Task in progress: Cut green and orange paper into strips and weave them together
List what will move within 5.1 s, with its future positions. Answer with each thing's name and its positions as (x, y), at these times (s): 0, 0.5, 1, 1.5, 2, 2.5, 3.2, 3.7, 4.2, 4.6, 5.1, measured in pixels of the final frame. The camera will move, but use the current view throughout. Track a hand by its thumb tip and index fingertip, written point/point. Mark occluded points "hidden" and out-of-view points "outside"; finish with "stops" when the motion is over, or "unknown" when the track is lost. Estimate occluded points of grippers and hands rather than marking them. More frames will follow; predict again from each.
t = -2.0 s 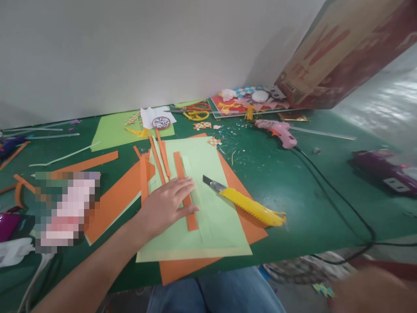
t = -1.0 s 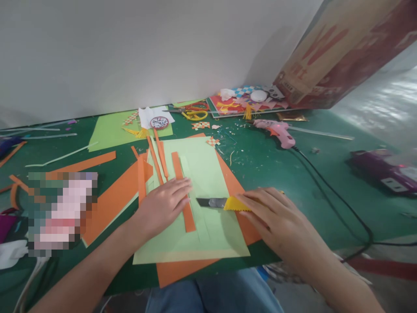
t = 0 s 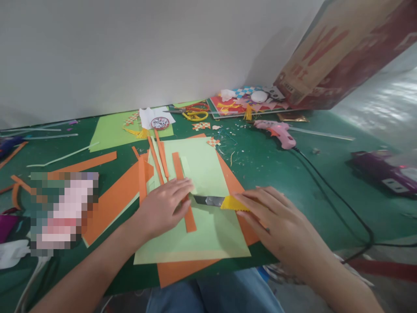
yellow utility knife: (237, 204) (249, 208) (244, 206) (241, 205) (243, 207) (262, 222) (261, 226) (236, 206) (230, 206) (226, 199) (221, 189)
right hand: (244, 208)/(230, 200) (257, 214)/(244, 205) (250, 211)/(237, 204) (247, 209)/(235, 203) (250, 212)/(234, 202) (273, 228)/(254, 215) (260, 226)/(245, 216) (238, 208)/(226, 201) (230, 208)/(221, 200) (227, 202)/(220, 193) (219, 192)/(215, 186)

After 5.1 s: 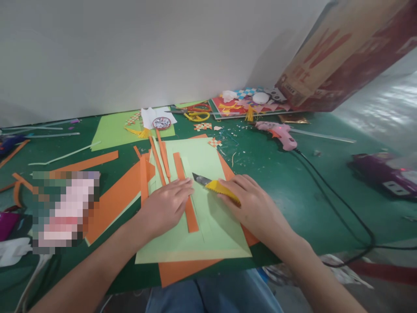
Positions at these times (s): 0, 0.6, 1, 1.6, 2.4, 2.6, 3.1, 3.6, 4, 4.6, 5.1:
yellow utility knife: (223, 189) (228, 200) (224, 193) (215, 179) (226, 175) stops
light green paper strip: (198, 203) (199, 213) (200, 213) (199, 214) (195, 223) (187, 210) (165, 174) stops
long orange paper strip: (144, 187) (144, 187) (144, 187) (144, 187) (144, 187) (138, 207) (127, 210) (158, 197) (180, 190) (193, 185) (193, 184)
orange paper strip: (186, 195) (186, 204) (186, 204) (185, 203) (181, 204) (175, 196) (171, 193) (172, 178) stops
left hand: (187, 196)/(194, 190) (195, 194)/(194, 179) (195, 196)/(191, 177) (193, 195)/(190, 178) (140, 161)/(141, 155) (143, 169)/(144, 158) (129, 170)/(137, 155) (162, 163)/(160, 153) (181, 175)/(181, 167) (193, 198)/(193, 201) (209, 226)/(207, 216)
right hand: (221, 192)/(216, 186) (228, 202)/(220, 196) (224, 196)/(216, 191) (214, 184)/(213, 180) (190, 222)/(184, 199) (182, 219)/(177, 194) (178, 196)/(176, 181) (177, 189)/(175, 198) (185, 176)/(195, 190) (195, 173)/(194, 177) (197, 171)/(190, 158)

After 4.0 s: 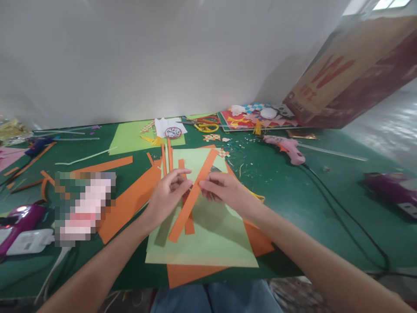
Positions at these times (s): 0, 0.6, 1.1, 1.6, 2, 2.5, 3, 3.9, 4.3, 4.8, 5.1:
yellow utility knife: (235, 185) (235, 185) (235, 185) (232, 178) (231, 181) (253, 219) (249, 222) (240, 236) (235, 223) (233, 219) (237, 228)
long orange paper strip: (194, 194) (204, 191) (204, 190) (201, 185) (197, 175) (198, 175) (198, 175) (198, 175) (198, 174) (200, 176) (207, 180)
left hand: (194, 181)/(193, 173) (204, 203)/(203, 207) (219, 231)/(216, 222) (208, 211)/(211, 210) (204, 207)/(206, 197) (200, 204)/(208, 203) (201, 203)/(206, 201) (203, 201)/(205, 197) (202, 202)/(205, 195) (205, 208)/(209, 205) (208, 208)/(213, 206)
right hand: (198, 182)/(206, 195) (205, 180)/(204, 184) (207, 179)/(201, 166) (226, 174)/(218, 171) (232, 185)/(223, 177) (268, 225)/(242, 216) (262, 231)/(237, 218) (253, 244)/(230, 227) (243, 228)/(225, 214) (241, 224)/(225, 210) (247, 234)/(229, 219)

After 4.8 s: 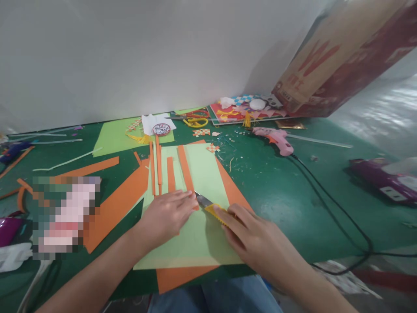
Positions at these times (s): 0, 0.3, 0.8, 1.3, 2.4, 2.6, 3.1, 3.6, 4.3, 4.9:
yellow utility knife: (223, 217) (227, 225) (225, 222) (223, 208) (225, 213) (223, 206) (218, 196) (226, 209) (229, 208) (223, 194)
long orange paper strip: (187, 176) (195, 179) (194, 180) (194, 180) (195, 197) (195, 197) (194, 197) (194, 188) (197, 187) (193, 214)
left hand: (193, 209)/(197, 205) (195, 209)/(201, 205) (194, 205)/(196, 187) (194, 205)/(197, 187) (196, 204)/(195, 184) (196, 205)/(196, 184) (197, 206)/(197, 187) (193, 199)/(195, 185) (195, 196)/(193, 177) (201, 205)/(187, 206)
right hand: (229, 223)/(213, 209) (235, 233)/(218, 218) (234, 231)/(218, 216) (230, 213)/(217, 202) (231, 218)/(215, 205) (229, 212)/(215, 200) (223, 202)/(211, 191) (235, 217)/(219, 204) (240, 217)/(224, 205) (236, 201)/(216, 192)

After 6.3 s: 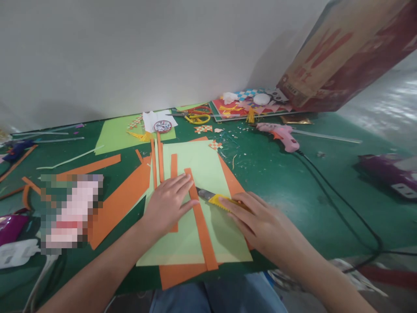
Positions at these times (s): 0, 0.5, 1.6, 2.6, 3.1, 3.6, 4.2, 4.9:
yellow utility knife: (225, 203) (221, 194) (238, 168) (256, 175) stops
light green paper strip: hidden hidden hidden (168, 190) (168, 192) (159, 200) (167, 202) (198, 163)
long orange paper strip: (199, 217) (199, 217) (194, 210) (195, 209) (195, 208) (199, 226) (200, 222) (201, 215)
left hand: (200, 201)/(194, 182) (199, 200)/(194, 181) (186, 188)/(185, 174) (162, 179)/(166, 169) (156, 177)/(166, 167) (151, 169)/(157, 161) (150, 165)/(156, 159) (195, 172)/(197, 181)
right hand: (233, 212)/(217, 203) (229, 201)/(214, 191) (240, 176)/(230, 166) (178, 173)/(174, 163) (173, 184)/(170, 170) (166, 218)/(167, 203) (169, 210)/(165, 206) (201, 135)/(207, 139)

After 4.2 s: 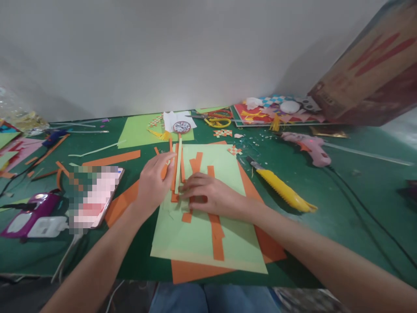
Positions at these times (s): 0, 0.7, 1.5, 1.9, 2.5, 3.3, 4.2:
light green paper strip: (184, 199) (222, 165) (213, 175) (213, 172) (211, 170) (206, 174) (206, 173)
left hand: (172, 161)/(178, 156) (218, 173)/(218, 183) (215, 175)/(216, 187) (222, 180)/(219, 186) (219, 180)/(215, 190) (214, 177)/(211, 194) (212, 176)/(209, 197)
right hand: (186, 207)/(182, 202) (230, 137)/(235, 142) (214, 172)/(216, 177) (210, 171)/(221, 179) (208, 170)/(220, 180) (205, 170)/(217, 179) (205, 170)/(216, 178)

